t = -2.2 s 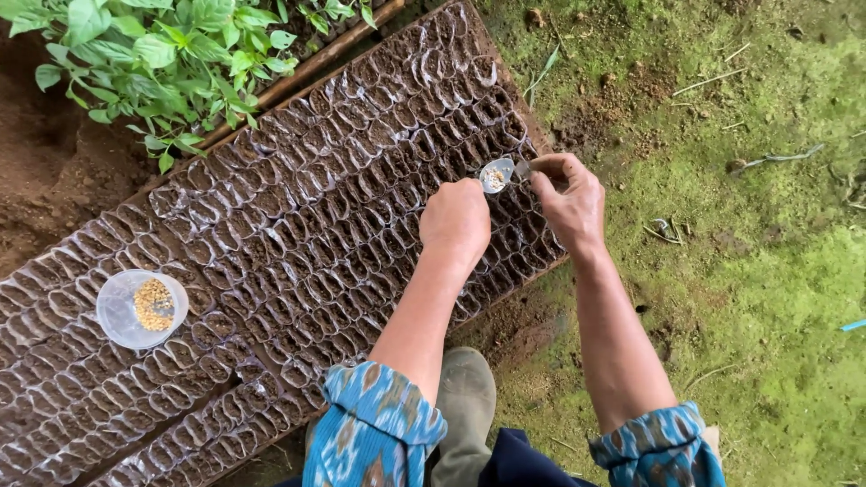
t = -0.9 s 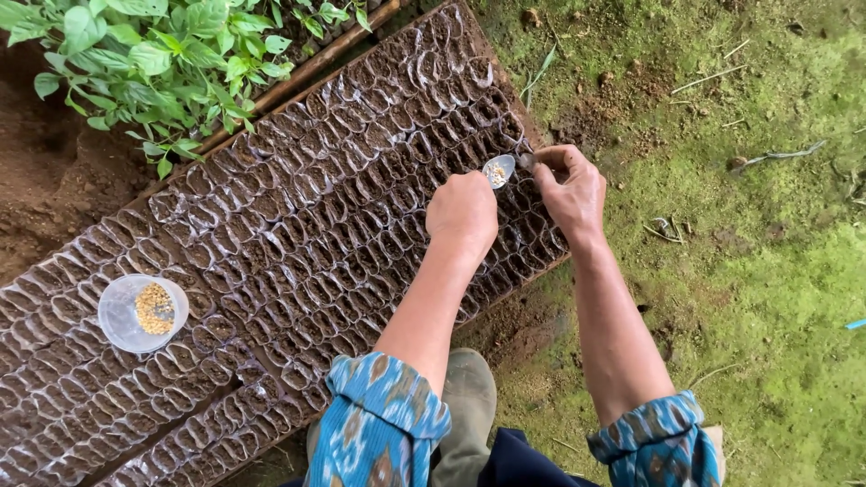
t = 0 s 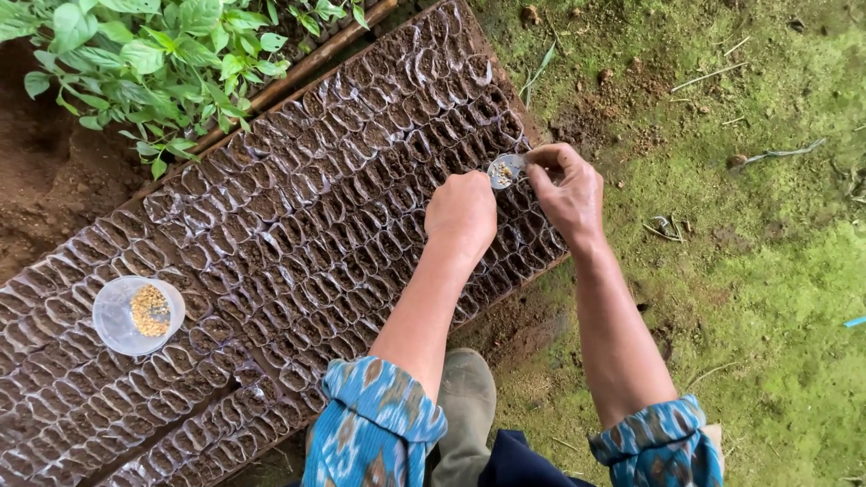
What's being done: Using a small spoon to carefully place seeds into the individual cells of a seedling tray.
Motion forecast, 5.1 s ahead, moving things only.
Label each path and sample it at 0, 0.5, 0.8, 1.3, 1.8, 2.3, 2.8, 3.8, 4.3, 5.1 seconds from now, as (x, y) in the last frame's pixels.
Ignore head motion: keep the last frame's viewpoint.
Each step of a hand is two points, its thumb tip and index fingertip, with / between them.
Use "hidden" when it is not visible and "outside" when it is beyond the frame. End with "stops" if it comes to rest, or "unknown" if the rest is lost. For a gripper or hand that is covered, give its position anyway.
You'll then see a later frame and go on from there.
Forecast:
metal spoon with seeds: (502, 173) (502, 171) (502, 170) (498, 168) (468, 160) (454, 165) (430, 157) (296, 187) (206, 271) (157, 372)
small flat metal seed scoop: (520, 161) (529, 158) (522, 158) (537, 152) (538, 158) (508, 174) (538, 170) (524, 166) hidden hidden
left hand: (476, 211)/(484, 212) (479, 208)/(486, 211) (482, 205)/(489, 212) (475, 205)/(483, 208) (442, 200)/(454, 186) (429, 202)/(442, 183) (404, 196)/(417, 177) (248, 233)/(279, 202) (165, 323)/(198, 285) (130, 427)/(162, 385)
right hand: (532, 169)/(531, 156) (538, 164)/(536, 151) (540, 163)/(537, 150) (548, 161)/(549, 148) (552, 167)/(538, 153) (521, 187)/(505, 163) (548, 190)/(536, 171) (530, 186)/(515, 162) (567, 227)/(553, 212) (490, 268)/(486, 270)

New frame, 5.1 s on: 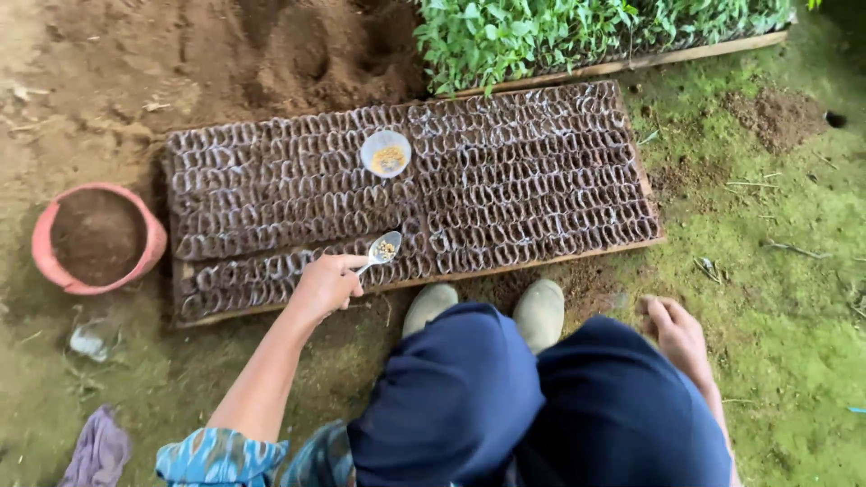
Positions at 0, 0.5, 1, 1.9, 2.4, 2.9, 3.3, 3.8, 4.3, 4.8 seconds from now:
metal spoon with seeds: (380, 252) (361, 249) (368, 259) (372, 268) (366, 265) (386, 253) (427, 243) (444, 254) (423, 248) (417, 239)
clear plastic cup of seeds: (386, 154) (386, 154) (386, 154) (377, 98) (310, 86) (327, 110) stops
left hand: (347, 281)/(369, 264) (335, 280)/(354, 260) (341, 296)/(364, 273) (349, 305)/(360, 279) (346, 301)/(353, 277) (358, 291)/(375, 267) (400, 280)/(414, 260) (412, 275)/(428, 261) (396, 281)/(405, 256) (391, 273)/(400, 247)
right hand: (651, 304)/(637, 306) (652, 275)/(646, 267) (449, 184)/(435, 181) (420, 96)/(407, 95) (347, 94)/(342, 87) (502, 146)/(491, 153) (621, 346)/(603, 337) (590, 378)/(563, 366) (593, 385)/(580, 380) (618, 376)/(603, 382)

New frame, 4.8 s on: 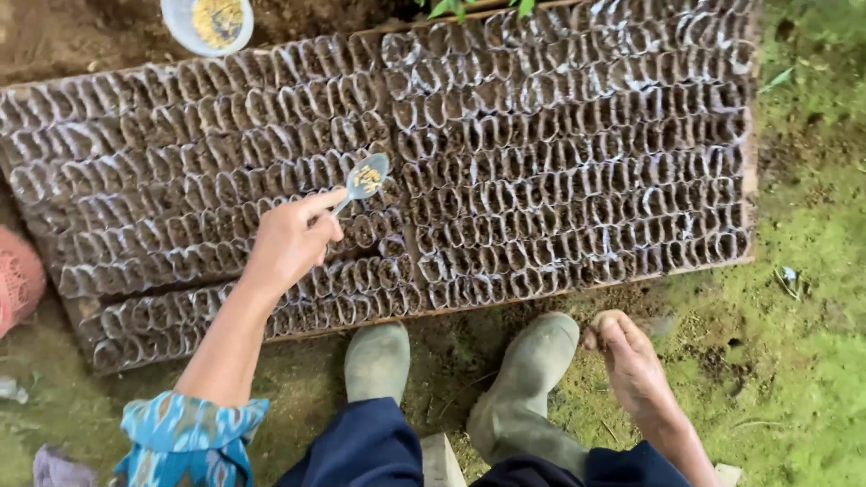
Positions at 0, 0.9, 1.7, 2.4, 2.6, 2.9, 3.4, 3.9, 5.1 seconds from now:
metal spoon with seeds: (363, 181) (378, 184) (379, 189) (364, 188) (361, 189) (369, 191) (376, 191) (375, 191) (389, 199)
small flat metal seed scoop: hidden hidden hidden hidden hidden hidden (532, 302) (472, 219) (410, 184)
left hand: (333, 227)/(345, 193) (347, 227)/(360, 199) (348, 231)/(359, 202) (334, 225)/(348, 199) (331, 225)/(345, 200) (336, 228)/(352, 205) (333, 228)/(358, 205) (331, 225)/(356, 204) (351, 228)/(376, 214)
right hand: (608, 323)/(592, 328) (594, 335)/(582, 324) (585, 332)/(568, 332) (600, 321)/(582, 333) (585, 328)/(576, 301) (591, 319)/(577, 328) (555, 317)/(535, 299) (491, 222)/(475, 210) (423, 184)/(415, 179)

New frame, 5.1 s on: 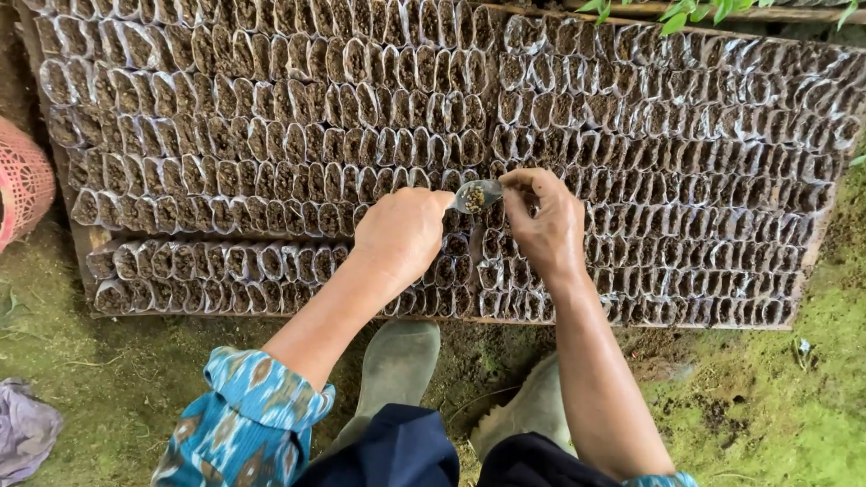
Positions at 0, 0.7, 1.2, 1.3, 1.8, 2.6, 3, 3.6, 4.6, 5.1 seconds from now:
metal spoon with seeds: (471, 199) (468, 199) (470, 199) (471, 198) (473, 193) (468, 193) (470, 190) (476, 196) (471, 187) (460, 183)
small flat metal seed scoop: (497, 188) (500, 186) (501, 186) (509, 184) (501, 181) (507, 178) (510, 179) (507, 176) (521, 180) (506, 185)
left hand: (426, 221)/(450, 210) (425, 223)/(448, 213) (428, 222)/(449, 213) (426, 222)/(450, 210) (427, 222)/(451, 215) (422, 223)/(445, 215) (425, 221)/(444, 220) (430, 227)/(455, 211) (426, 227)/(448, 221) (410, 207)/(441, 193)
right hand: (511, 191)/(504, 183) (522, 192)/(513, 184) (523, 192)/(514, 185) (530, 191)/(521, 181) (524, 189)/(515, 179) (528, 186)/(520, 176) (530, 188)/(522, 176) (527, 185)/(519, 178) (542, 183)/(530, 182) (522, 190)/(513, 186)

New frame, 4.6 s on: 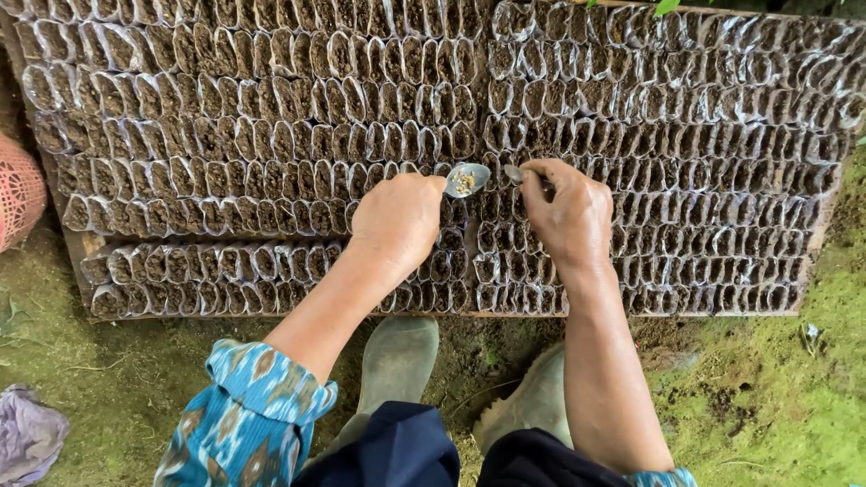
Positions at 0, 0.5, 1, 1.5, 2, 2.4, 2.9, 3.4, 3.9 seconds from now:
metal spoon with seeds: (463, 181) (450, 178) (450, 178) (452, 180) (454, 181) (462, 186) (487, 191) (494, 187) (490, 185)
small flat metal seed scoop: (513, 172) (498, 178) (499, 172) (493, 171) (500, 174) (509, 170) (506, 179) (515, 179) (520, 172)
left hand: (418, 223)/(441, 216) (400, 203)/(432, 188) (403, 206)/(433, 190) (405, 208)/(435, 190) (410, 209)/(437, 191) (415, 213)/(442, 203) (442, 219)/(458, 221) (450, 218)/(466, 217) (447, 212)/(462, 219)
right hand: (534, 175)/(522, 174) (515, 183)/(506, 178) (516, 179)/(505, 173) (510, 176)/(498, 172) (514, 181)/(502, 176) (528, 174)/(514, 168) (525, 184)/(515, 176) (536, 182)/(523, 174) (545, 177)/(533, 170)

